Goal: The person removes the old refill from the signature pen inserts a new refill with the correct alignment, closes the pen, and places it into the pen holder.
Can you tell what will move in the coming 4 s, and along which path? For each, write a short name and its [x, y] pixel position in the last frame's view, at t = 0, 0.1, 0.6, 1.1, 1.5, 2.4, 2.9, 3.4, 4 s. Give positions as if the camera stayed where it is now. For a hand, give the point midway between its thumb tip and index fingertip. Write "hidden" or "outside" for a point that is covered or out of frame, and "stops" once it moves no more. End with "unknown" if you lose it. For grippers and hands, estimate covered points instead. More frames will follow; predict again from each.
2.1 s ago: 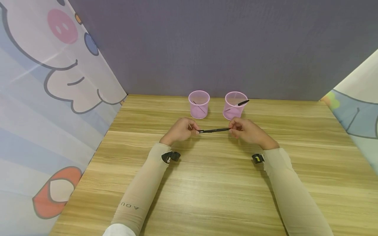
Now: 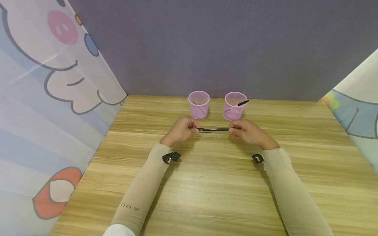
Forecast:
black pen barrel: [208, 130] [208, 130] [208, 129] [207, 128] [207, 127] [208, 125] [210, 124] [212, 120] hidden
black pen grip section with refill: [223, 130] [223, 130] [223, 129] [223, 128] [223, 127] [225, 125] [229, 122] [231, 120] hidden
left hand: [198, 131] [198, 131] [198, 130] [198, 130] [198, 129] [199, 126] [201, 126] [202, 121] unknown
right hand: [232, 133] [232, 133] [232, 132] [231, 131] [231, 130] [233, 128] [237, 125] [240, 123] unknown

